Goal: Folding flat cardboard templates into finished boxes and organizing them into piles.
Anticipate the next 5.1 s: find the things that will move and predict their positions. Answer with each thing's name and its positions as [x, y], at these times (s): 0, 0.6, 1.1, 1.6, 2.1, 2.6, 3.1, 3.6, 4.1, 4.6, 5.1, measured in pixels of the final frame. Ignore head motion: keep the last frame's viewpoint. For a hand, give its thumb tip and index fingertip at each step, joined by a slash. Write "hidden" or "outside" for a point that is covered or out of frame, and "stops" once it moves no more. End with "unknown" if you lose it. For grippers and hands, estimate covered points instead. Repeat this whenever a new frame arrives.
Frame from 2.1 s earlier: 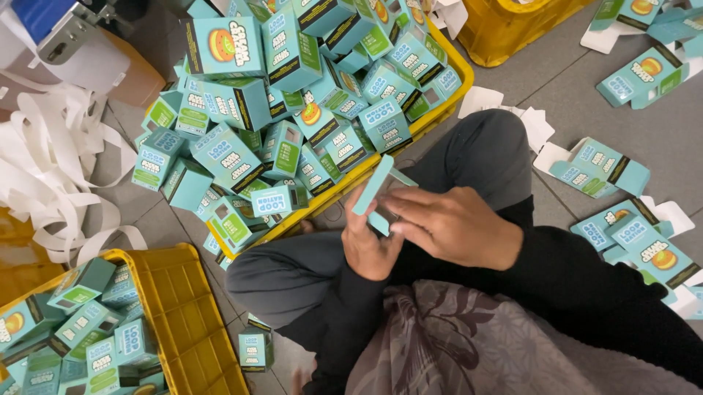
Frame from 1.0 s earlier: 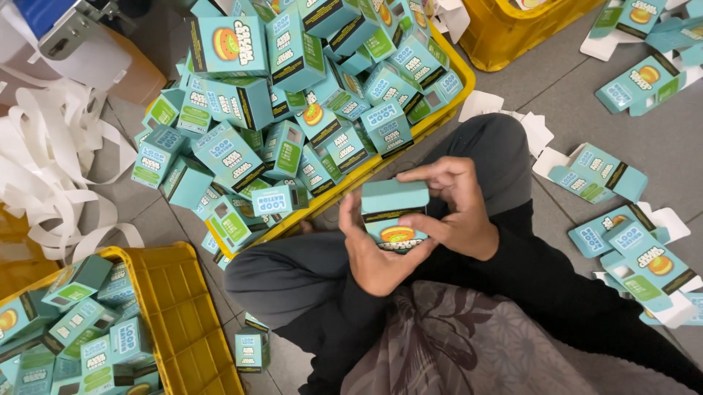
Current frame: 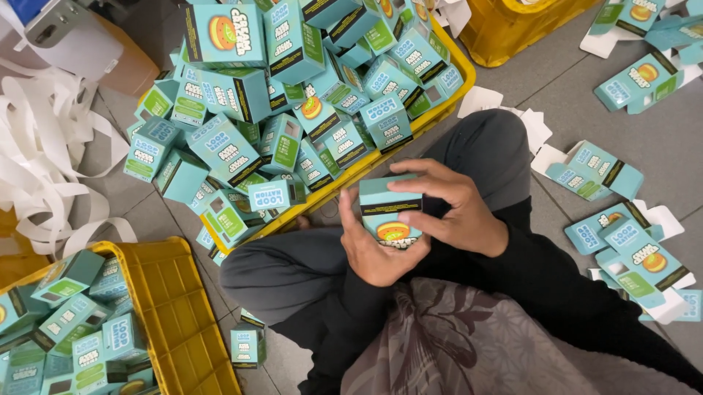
teal cream cracker box: [391, 211] [391, 212] [400, 218] [404, 191] [395, 190] outside outside outside stops
teal cream cracker carton with flaps: [592, 172] [592, 172] [592, 172] [592, 172] [592, 172] [592, 172] [592, 172] [592, 172] [582, 165] [576, 161] [657, 101]
left hand: [428, 227]/[341, 188] [424, 228]/[370, 195] [421, 235]/[386, 208] [413, 227]/[376, 192] [402, 218]/[370, 190] [405, 223]/[400, 235] [393, 223]/[390, 218] [392, 220]/[390, 216] [390, 222]/[387, 216] [387, 223]/[384, 215] [393, 228]/[389, 219]
right hand: [399, 215]/[388, 184] [396, 217]/[390, 197] [405, 231]/[400, 187] [423, 201]/[413, 149] [412, 201]/[402, 155] outside outside outside outside [572, 185]/[598, 142] [607, 136]/[656, 115]

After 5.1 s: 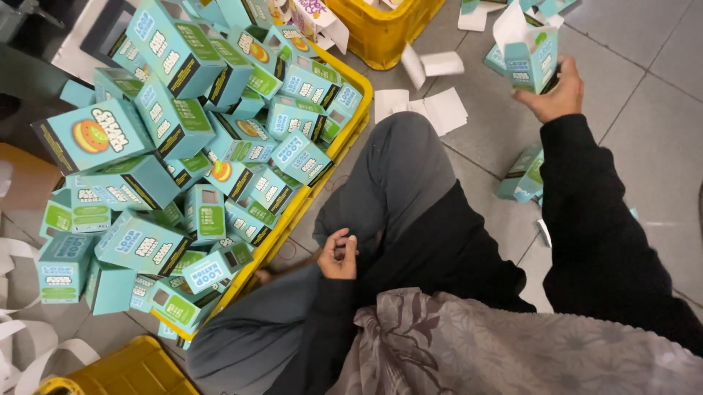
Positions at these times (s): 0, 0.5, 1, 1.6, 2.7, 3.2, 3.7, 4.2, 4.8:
teal cream cracker carton with flaps: [532, 58] [335, 185] [336, 243] [338, 258] [340, 244] [356, 250] stops
left hand: [352, 239]/[345, 231] [372, 205]/[304, 194] [336, 247]/[284, 212] [335, 254]/[313, 234] [383, 253]/[284, 218] [395, 259]/[309, 208] [365, 248]/[317, 215] [360, 250]/[317, 214] [348, 250]/[315, 218]
right hand: [512, 95]/[546, 64] [355, 231]/[371, 162] [362, 222]/[341, 189] [355, 240]/[337, 219] [355, 223]/[349, 204] [354, 213]/[345, 209] [361, 211]/[351, 207] [354, 215]/[352, 209] [356, 221]/[343, 210]

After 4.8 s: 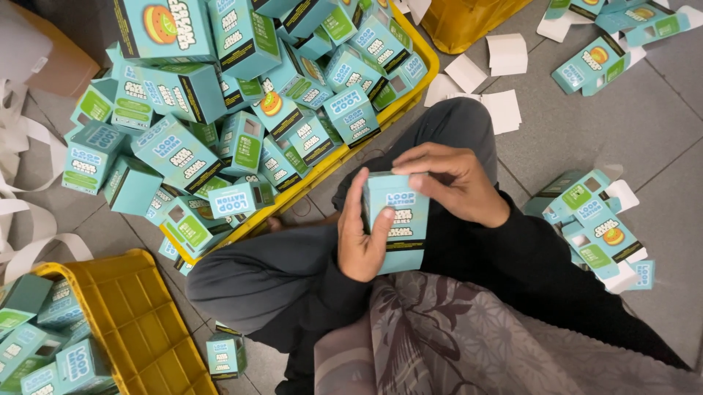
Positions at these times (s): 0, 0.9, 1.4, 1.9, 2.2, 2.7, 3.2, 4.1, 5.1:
teal cream cracker carton with flaps: [397, 216] [389, 215] [394, 177] [399, 193] [396, 194] stops
left hand: [389, 212]/[364, 172] [374, 197]/[358, 176] [367, 213]/[346, 158] [412, 218]/[392, 183] [412, 216]/[391, 187] [414, 217]/[387, 187] stops
right hand: [407, 185]/[397, 171] [407, 186]/[385, 164] [405, 203]/[403, 161] [502, 97]/[503, 73] [505, 103]/[524, 99] [498, 113]/[506, 101] [479, 119]/[491, 108] [493, 119]/[510, 108] [488, 125]/[495, 120]

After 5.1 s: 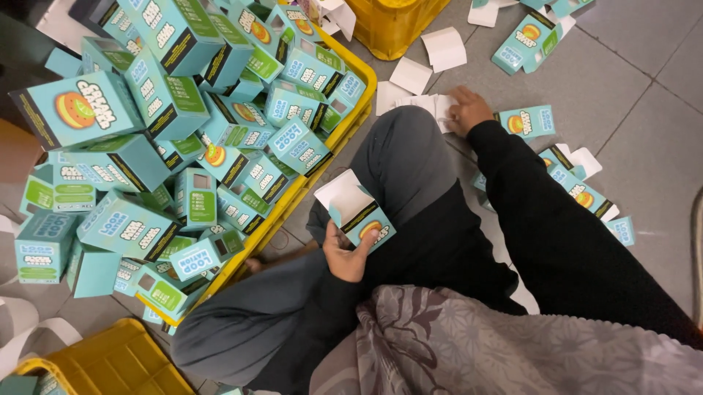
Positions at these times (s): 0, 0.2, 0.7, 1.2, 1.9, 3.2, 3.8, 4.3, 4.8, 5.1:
teal cream cracker carton with flaps: [359, 216] [359, 217] [354, 203] [333, 212] [328, 226] [320, 235] [321, 228] [325, 242] [335, 244] [334, 241]
white cardboard insert: [443, 112] [439, 113] [473, 87] [312, 249] [293, 289] hidden hidden hidden hidden hidden
left hand: [384, 236]/[351, 211] [384, 235]/[351, 211] [370, 226]/[339, 201] [357, 228]/[316, 209] [336, 239]/[308, 226] [334, 249]/[296, 238] [334, 238]/[301, 226] [342, 259]/[306, 236] [347, 266]/[314, 237] [338, 273]/[314, 235]
right hand: [445, 122]/[451, 117] [443, 126]/[444, 117] [469, 102]/[488, 72] [368, 208]/[343, 211] [346, 237]/[329, 230] [340, 231]/[360, 255] [320, 267]/[340, 260] [339, 248]/[359, 265] [354, 246]/[377, 267] [347, 241]/[368, 259]

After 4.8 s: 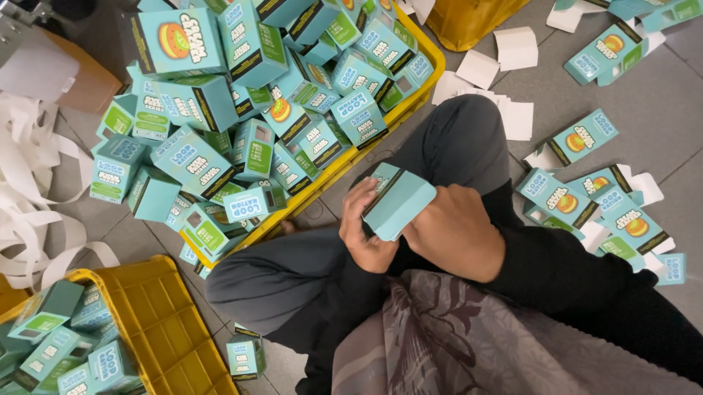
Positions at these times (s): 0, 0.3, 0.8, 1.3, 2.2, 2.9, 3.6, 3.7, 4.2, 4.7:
teal cream cracker carton with flaps: [395, 201] [396, 198] [382, 223] [406, 204] [384, 196] [396, 206] [393, 209] [397, 210] stops
left hand: [406, 223]/[374, 192] [398, 226]/[375, 190] [413, 236]/[370, 202] [401, 218]/[378, 194] [397, 208]/[368, 191] [418, 235]/[365, 198] [437, 234]/[354, 177] [436, 230]/[356, 175] [434, 232]/[359, 175] [432, 228]/[377, 189]
right hand: [412, 207]/[434, 230] [408, 200]/[426, 220] [437, 238]/[437, 211] [423, 217]/[423, 222] [403, 193]/[387, 206] [425, 216]/[413, 185] [407, 220]/[410, 191] [407, 211]/[413, 190] [406, 198]/[393, 191] [412, 215]/[394, 199]

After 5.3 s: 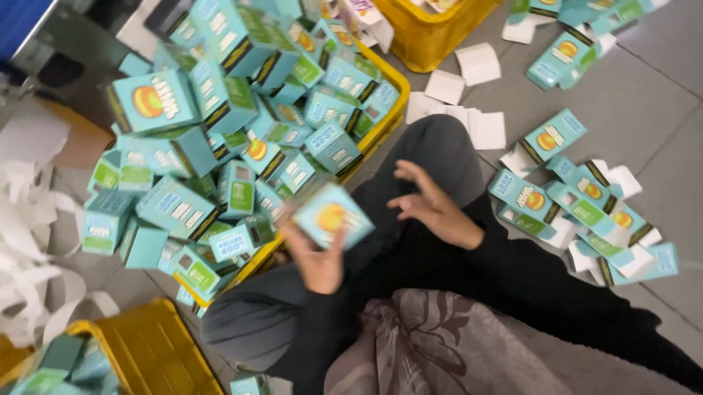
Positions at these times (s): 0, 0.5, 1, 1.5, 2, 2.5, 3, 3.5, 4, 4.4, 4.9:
teal cream cracker carton with flaps: [332, 218] [21, 206] [104, 177] [112, 167] stops
teal cream cracker carton template: [565, 58] [565, 58] [565, 58] [565, 58] [564, 42] [537, 69] [550, 66] [311, 193] [230, 250] [239, 256] [216, 288]
left hand: [348, 224]/[284, 203] [63, 207]/outside [99, 200]/[93, 186] [121, 237]/[92, 216] [314, 255]/[309, 242] [331, 254]/[327, 242] [337, 255]/[329, 243] [393, 245]/[353, 204] [363, 227]/[332, 214] [378, 221]/[315, 201] [356, 225]/[314, 201]
right hand: [401, 199]/[401, 162] [472, 171]/[477, 140] [517, 123]/[514, 109] [477, 126]/[497, 103] [512, 79]/[544, 52] [504, 102]/[542, 74] [555, 74]/[565, 78] [435, 154]/[419, 154] [388, 202]/[379, 193] [363, 218]/[370, 171] [362, 226]/[355, 173]

